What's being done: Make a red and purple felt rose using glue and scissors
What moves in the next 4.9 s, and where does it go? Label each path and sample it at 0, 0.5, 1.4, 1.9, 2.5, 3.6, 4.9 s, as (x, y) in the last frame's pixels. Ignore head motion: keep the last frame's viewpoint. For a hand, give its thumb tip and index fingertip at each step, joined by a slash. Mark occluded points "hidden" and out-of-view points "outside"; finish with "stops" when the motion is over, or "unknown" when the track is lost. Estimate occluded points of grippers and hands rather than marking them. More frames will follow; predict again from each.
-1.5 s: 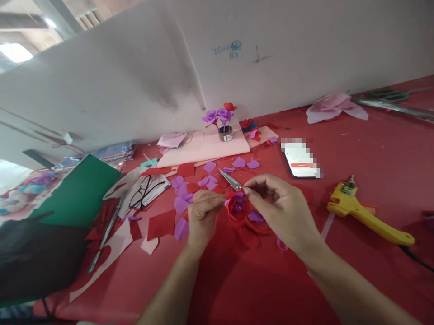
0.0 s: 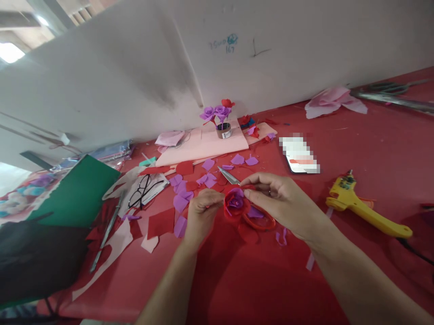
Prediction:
red and purple felt rose: (235, 202) (238, 199) (236, 192) (220, 187) (229, 188) (235, 193) (225, 185)
left hand: (226, 200)/(231, 202) (227, 200)/(232, 202) (228, 199)/(232, 202) (222, 194)/(226, 193) (225, 195)/(229, 193) (230, 199)/(234, 198) (227, 196)/(228, 191)
right hand: (243, 190)/(239, 189) (246, 190)/(241, 185) (246, 179)/(242, 179) (253, 172)/(244, 175) (244, 178)/(241, 183) (242, 181)/(247, 185) (246, 177)/(245, 183)

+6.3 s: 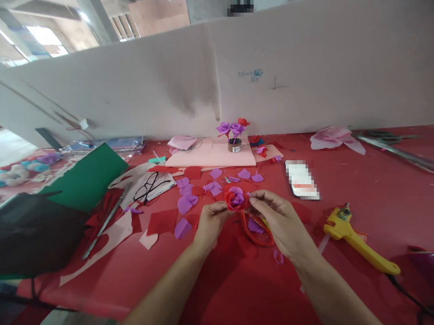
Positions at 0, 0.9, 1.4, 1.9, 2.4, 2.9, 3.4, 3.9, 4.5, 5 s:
left hand: (239, 209)/(241, 204) (234, 206)/(237, 201) (233, 207)/(235, 204) (230, 205)/(232, 203) (226, 204)/(226, 201) (231, 206)/(231, 206) (235, 208)/(237, 207) (231, 205)/(233, 207) (231, 205)/(232, 208) (230, 207)/(232, 205)
right hand: (248, 199)/(247, 201) (244, 202)/(243, 203) (246, 199)/(244, 205) (236, 208)/(236, 213) (237, 207)/(234, 213) (243, 204)/(243, 206) (247, 204)/(248, 203) (239, 205)/(241, 211) stops

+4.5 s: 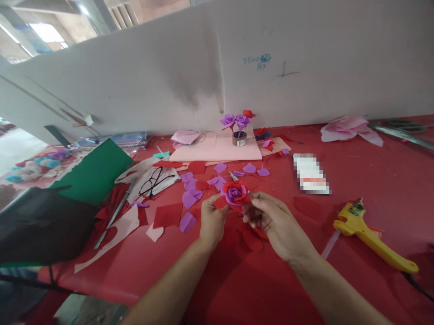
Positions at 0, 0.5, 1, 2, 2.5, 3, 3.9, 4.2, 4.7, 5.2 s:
left hand: (235, 200)/(237, 203) (235, 201)/(236, 199) (232, 200)/(232, 195) (231, 202)/(234, 198) (232, 201)/(234, 199) (231, 200)/(233, 201) (233, 205)/(235, 201) (234, 203)/(234, 200) (237, 201)/(237, 202) (239, 205)/(240, 204)
right hand: (249, 199)/(249, 206) (247, 199)/(249, 208) (244, 199)/(244, 207) (246, 199)/(245, 206) (248, 200)/(246, 203) (249, 198)/(251, 197) (248, 198)/(248, 204) (254, 191)/(251, 203) (248, 198)/(245, 207) (249, 196)/(248, 200)

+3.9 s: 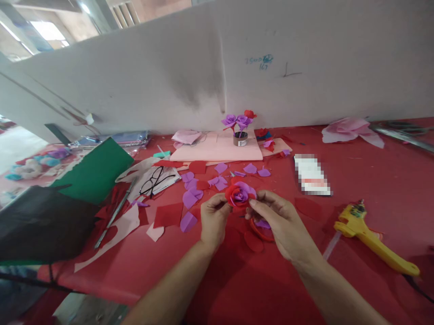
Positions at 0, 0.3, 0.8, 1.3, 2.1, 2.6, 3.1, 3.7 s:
red and purple felt rose: (240, 196) (237, 195) (235, 195) (241, 197) (239, 199) (246, 205) (237, 198) (236, 192)
right hand: (250, 199)/(250, 204) (256, 192)/(253, 204) (250, 198)/(247, 208) (251, 196)/(249, 201) (245, 202)/(243, 209) (252, 194)/(248, 196) (252, 196)/(252, 192) (256, 194)/(256, 189)

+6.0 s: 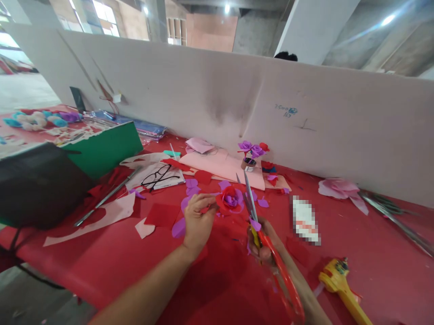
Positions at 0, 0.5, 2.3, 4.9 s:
red and purple felt rose: (230, 200) (231, 201) (230, 199) (215, 192)
left hand: (216, 204)/(220, 204) (217, 204)/(222, 205) (217, 203)/(221, 203) (205, 195)/(210, 188)

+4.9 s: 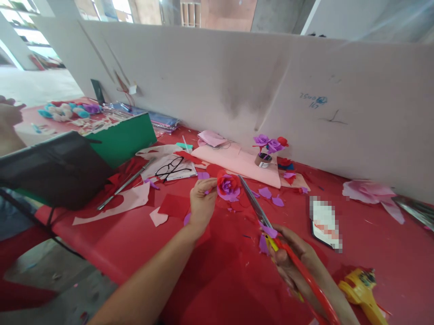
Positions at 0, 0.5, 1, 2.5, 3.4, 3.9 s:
red and purple felt rose: (229, 187) (231, 196) (236, 198) (224, 182) (253, 212) (265, 225)
scissors with red and yellow handles: (273, 237) hidden hidden (287, 226) (269, 233) (270, 234)
left hand: (218, 189)/(223, 182) (233, 196)/(235, 198) (241, 202)/(236, 211) (229, 192)/(230, 194) (251, 216)/(253, 226) (262, 228)/(268, 241)

